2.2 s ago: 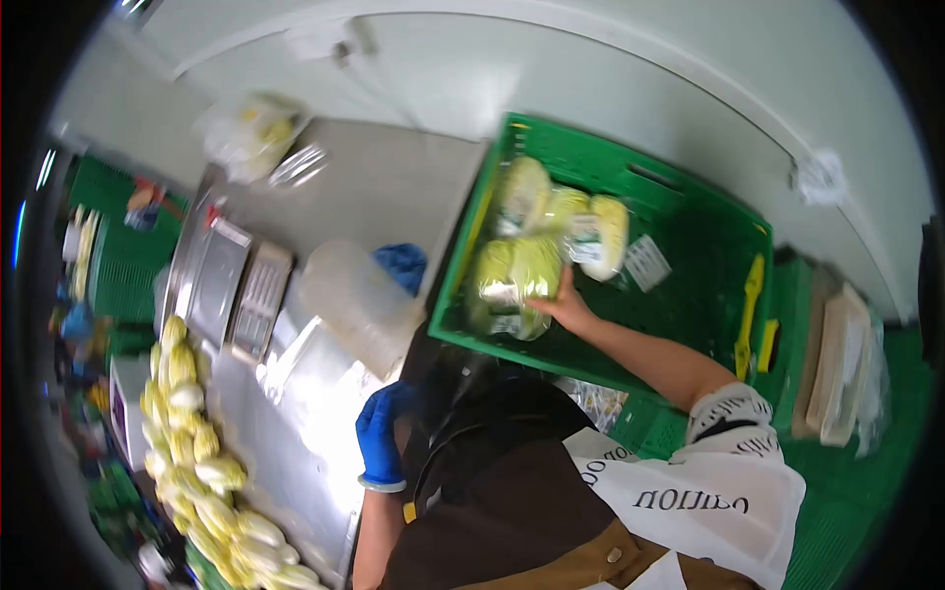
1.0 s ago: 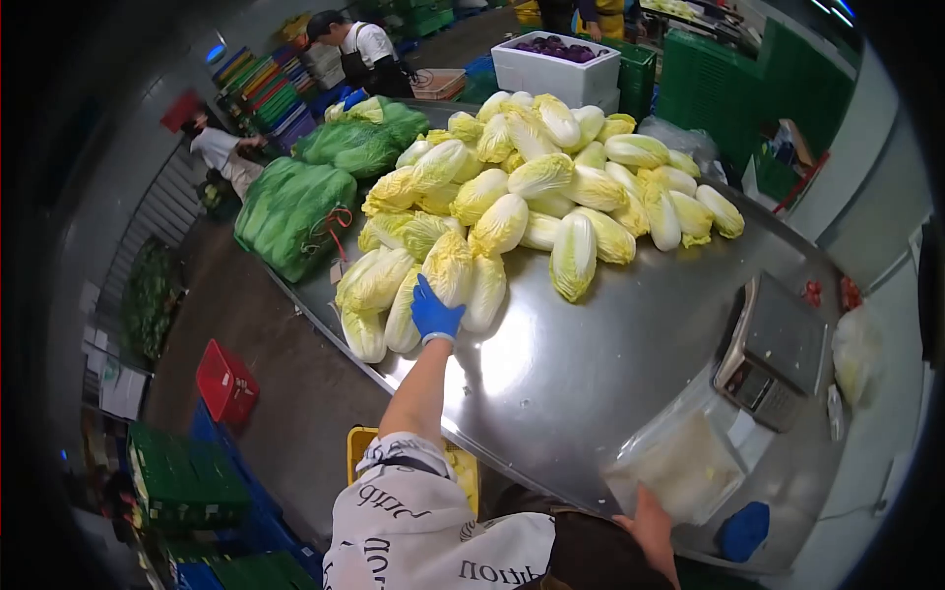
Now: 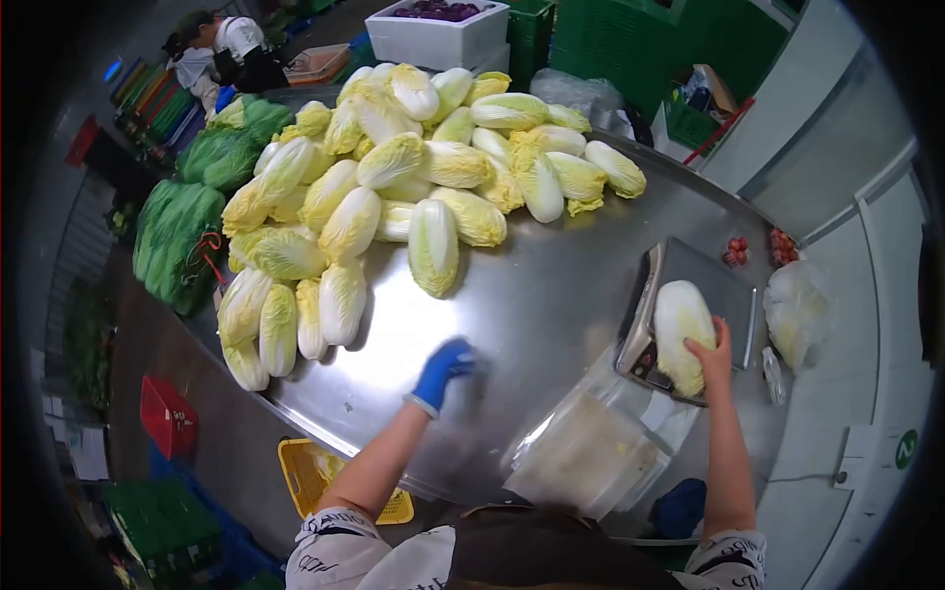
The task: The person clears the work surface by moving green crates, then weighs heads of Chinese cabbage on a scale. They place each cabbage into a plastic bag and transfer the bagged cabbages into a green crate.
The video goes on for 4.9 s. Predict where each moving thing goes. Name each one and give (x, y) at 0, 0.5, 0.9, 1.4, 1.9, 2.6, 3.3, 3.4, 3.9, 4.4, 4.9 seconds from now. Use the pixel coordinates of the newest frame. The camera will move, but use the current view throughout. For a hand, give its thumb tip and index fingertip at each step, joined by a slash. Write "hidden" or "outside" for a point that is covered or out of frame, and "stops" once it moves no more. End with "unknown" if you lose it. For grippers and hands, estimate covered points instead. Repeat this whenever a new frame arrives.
translucent plastic wrapping sheet: (585, 457) (585, 457) (585, 457) (585, 457) (587, 468) (624, 477) (637, 568) (630, 569) (611, 563) (621, 511) (598, 505)
large Chinese cabbage: (685, 336) (714, 317) (716, 319) (619, 465) (578, 470) (626, 486) (638, 568) (632, 568) (618, 556) (623, 519) (592, 520)
pale green Chinese cabbage: (433, 246) (435, 244) (627, 272) (691, 313) (683, 312) stops
clear plastic bag: hidden hidden hidden hidden hidden (626, 448) (628, 443) (631, 446) (654, 467) (686, 472) (630, 476)
left hand: (462, 346)/(467, 339) (439, 251)/(431, 243) (630, 290)/(622, 265) (680, 339)/(680, 290) (543, 442)/(546, 443) (616, 509)/(614, 470) (609, 470)/(608, 469) (615, 469)/(616, 467) (646, 534)/(655, 531) (666, 524)/(677, 502) (586, 522)/(589, 513)
right hand: (684, 344)/(707, 319) (754, 337)/(775, 329) (726, 321)/(727, 318) (635, 486)/(633, 461) (621, 493)/(646, 479) (619, 495)/(643, 483) (663, 578)/(654, 554) (655, 580)/(650, 551) (642, 553)/(637, 536) (647, 530)/(659, 505) (642, 533)/(654, 518)

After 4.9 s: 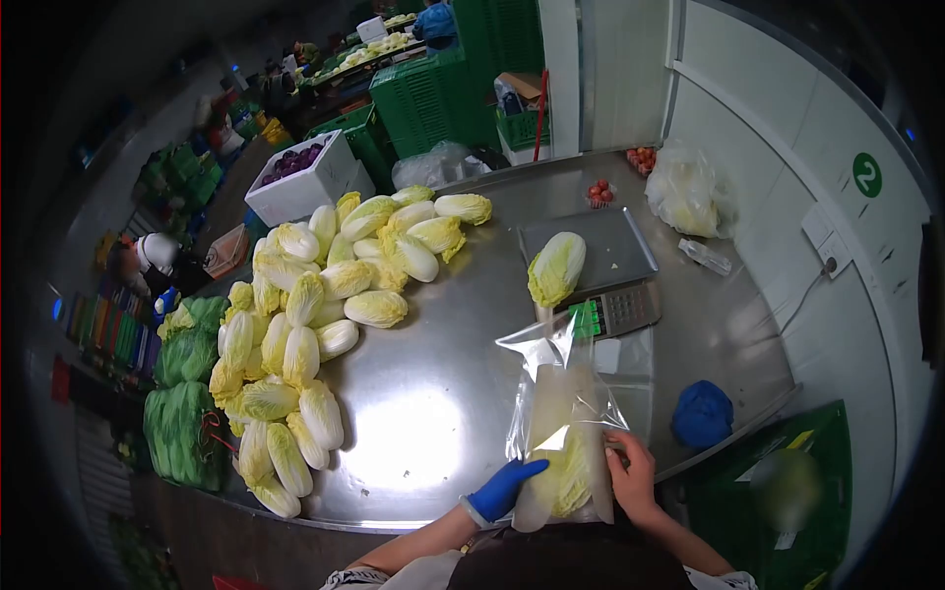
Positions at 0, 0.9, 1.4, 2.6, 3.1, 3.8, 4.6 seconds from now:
translucent plastic wrapping sheet: (565, 447) (549, 464) (637, 445) (627, 406) stops
large Chinese cabbage: (563, 460) (530, 467) (525, 477) (548, 510) stops
clear plastic bag: (563, 406) (528, 470) (518, 484) (552, 522) (552, 524) (547, 525) (547, 517)
left hand: (547, 461)/(561, 457) (491, 481)/(503, 491) (494, 491)/(507, 504) (534, 581)/(536, 573) (525, 575)/(530, 564) (517, 573)/(516, 556) (515, 559)/(523, 552)
right hand: (614, 445)/(617, 427) (581, 474)/(581, 449) (655, 511)/(657, 511) (536, 589)/(534, 580) outside/(540, 585) outside (600, 528)/(591, 528)

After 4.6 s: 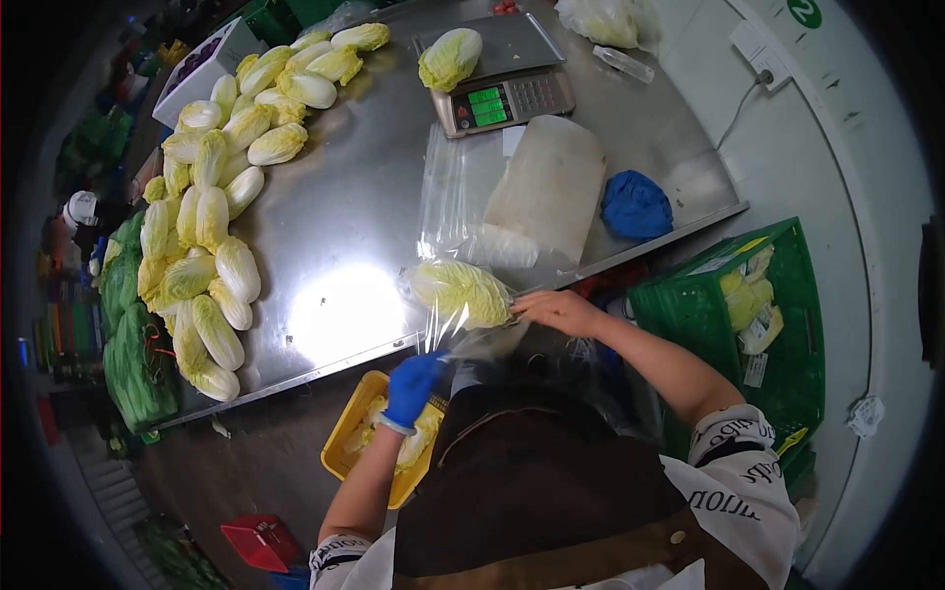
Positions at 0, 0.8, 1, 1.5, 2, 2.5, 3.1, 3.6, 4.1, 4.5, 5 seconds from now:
translucent plastic wrapping sheet: (545, 195) (545, 195) (545, 195) (545, 195) (545, 195) (547, 176) (432, 207) (440, 251) (435, 241) (445, 233) (588, 285)
large Chinese cabbage: (461, 294) (441, 302) (451, 284) (723, 236) (768, 369) (766, 347) stops
pale green Chinese cabbage: (450, 59) (450, 59) (450, 59) (450, 59) (450, 59) (450, 59) (447, 55) (427, 119) (429, 231) (446, 228) (593, 273)
clear plastic bag: (464, 304) (438, 304) (448, 281) (716, 237) (764, 372) (765, 350) stops
left hand: (439, 366)/(446, 356) (413, 332)/(403, 322) (407, 291)/(405, 264) (691, 315)/(681, 241) (569, 276)/(570, 288) (521, 191)/(518, 178) (433, 245)/(422, 212) (384, 269)/(377, 256) (377, 260)/(382, 250) (437, 235)/(410, 222) (511, 198)/(513, 195)
right hand: (531, 316)/(521, 321) (468, 333)/(443, 299) (461, 287)/(467, 257) (736, 283)/(741, 256) (780, 377)/(771, 373) (753, 284)/(765, 265) (450, 53)/(490, 51) (418, 104)/(438, 98) (455, 197)/(467, 178) (441, 209)/(459, 207) (609, 242)/(595, 247)

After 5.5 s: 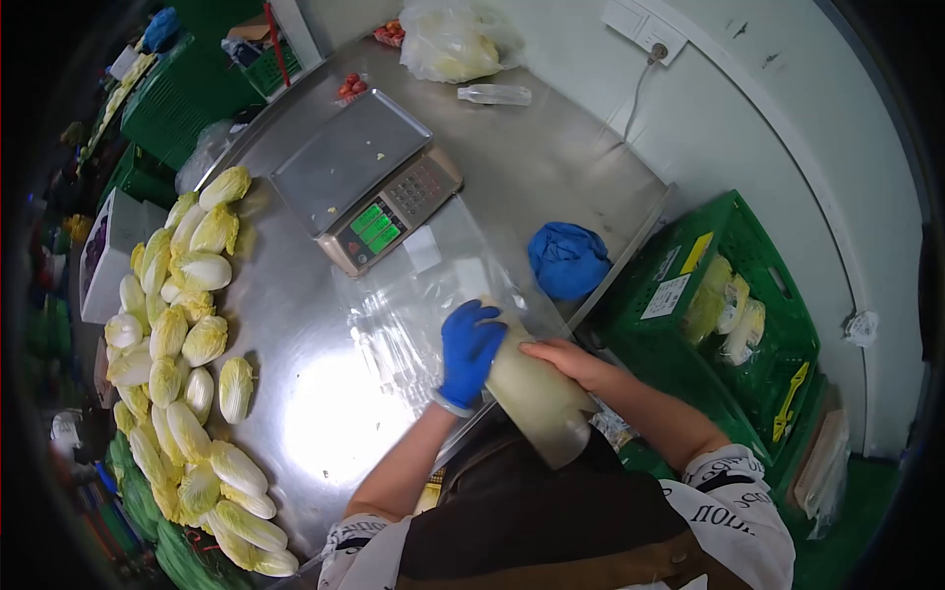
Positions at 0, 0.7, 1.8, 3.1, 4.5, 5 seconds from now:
translucent plastic wrapping sheet: (532, 392) (457, 415) (466, 298) stops
pale green Chinese cabbage: (532, 386) (448, 434) (418, 434) (452, 441) (454, 439) (434, 445)
clear plastic bag: (458, 302) (437, 441) (415, 459) (468, 458) (455, 442) (432, 445)
left hand: (496, 336)/(500, 329) (421, 450)/(442, 442) (401, 495)/(425, 481) (466, 518)/(474, 509) (435, 477)/(434, 473) (399, 464)/(391, 446)
right hand: (529, 343)/(519, 355) (448, 453)/(443, 396) (486, 454)/(482, 449) (483, 531)/(483, 524) (497, 430)/(503, 435) (448, 475)/(427, 446)

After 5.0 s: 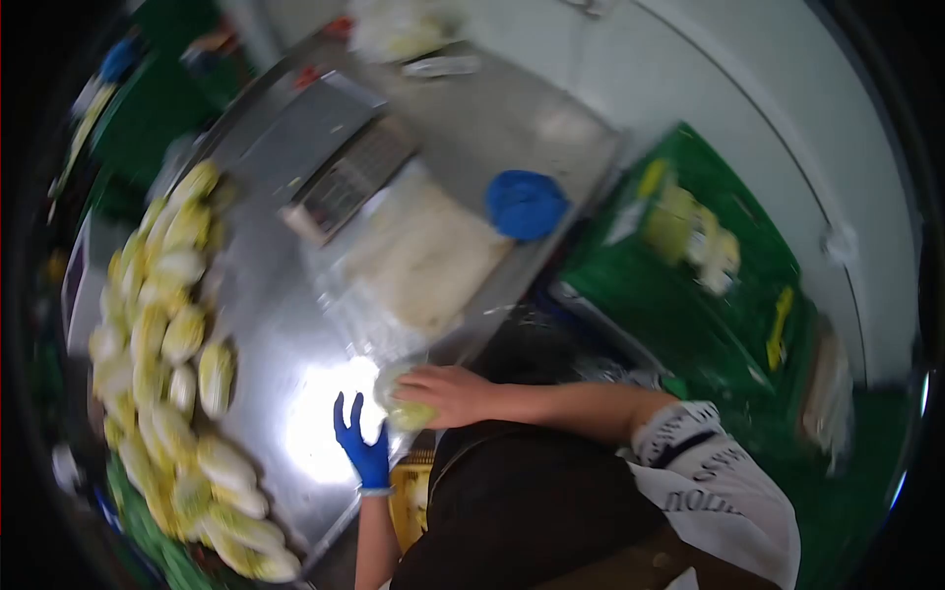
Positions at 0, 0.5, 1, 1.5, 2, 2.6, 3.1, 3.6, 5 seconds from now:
pale green Chinese cabbage: (409, 395) (566, 275) (784, 276) (732, 262) stops
small yellow-tipped Chinese cabbage: (216, 379) (216, 379) (216, 379) (216, 379) (216, 379) (224, 366) (271, 165) (301, 151) (330, 121)
slender Chinese cabbage: hidden hidden hidden hidden (135, 469) (135, 469) (135, 469) (138, 468) (282, 162)
clear plastic bag: (406, 395) (561, 275) (782, 279) (732, 265) stops
left hand: (376, 422)/(365, 401) (532, 339)/(504, 303) (528, 333)/(529, 326) (428, 320)/(443, 323) (248, 400)/(209, 396) (227, 398)/(228, 372) (155, 450)/(142, 459) (139, 468)/(140, 466) (293, 188)/(266, 149)
right hand: (425, 423)/(399, 393) (596, 340)/(584, 274) (765, 285)/(756, 283) (738, 260)/(747, 248) (471, 363)/(452, 355) (243, 379)/(220, 385) (272, 180)/(274, 144) (300, 123)/(322, 96) (340, 147)/(330, 108)

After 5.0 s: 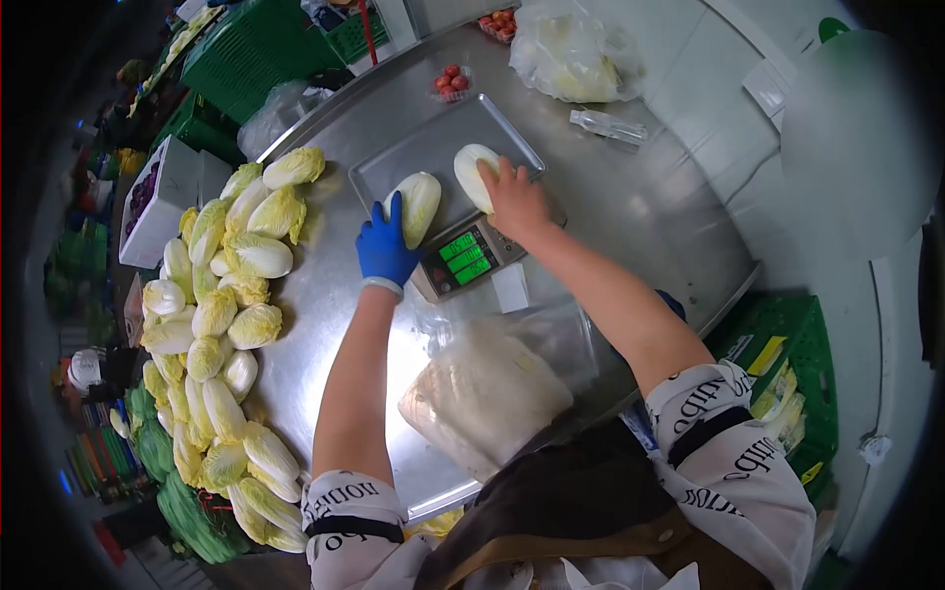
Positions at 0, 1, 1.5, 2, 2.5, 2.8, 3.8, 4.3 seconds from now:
translucent plastic wrapping sheet: (484, 395) (494, 404) (577, 400) (619, 454) (615, 451) (616, 454) (590, 431) (532, 443)
small yellow-tipped Chinese cabbage: (481, 178) (500, 384) (584, 395) (628, 447) (626, 448) (624, 451) (602, 418) (559, 421)
slender Chinese cabbage: (412, 209) (464, 402) (558, 406) (605, 458) (604, 453) (602, 458) (570, 419) (511, 419)
clear plastic bag: hidden (443, 432) (443, 432) (518, 387) (566, 387) (570, 385) (634, 483) (589, 482)
left hand: (421, 249)/(396, 193) (427, 419)/(441, 413) (495, 417)/(493, 406) (538, 380)/(538, 379) (556, 389)/(559, 382) (552, 386)/(557, 382) (614, 434)/(628, 421) (490, 425)/(513, 411)
right hand: (488, 220)/(486, 166) (484, 378)/(504, 346) (581, 394)/(571, 351) (634, 451)/(617, 402) (628, 432)/(623, 400) (628, 437)/(617, 403) (620, 401)/(608, 379) (598, 439)/(599, 403)

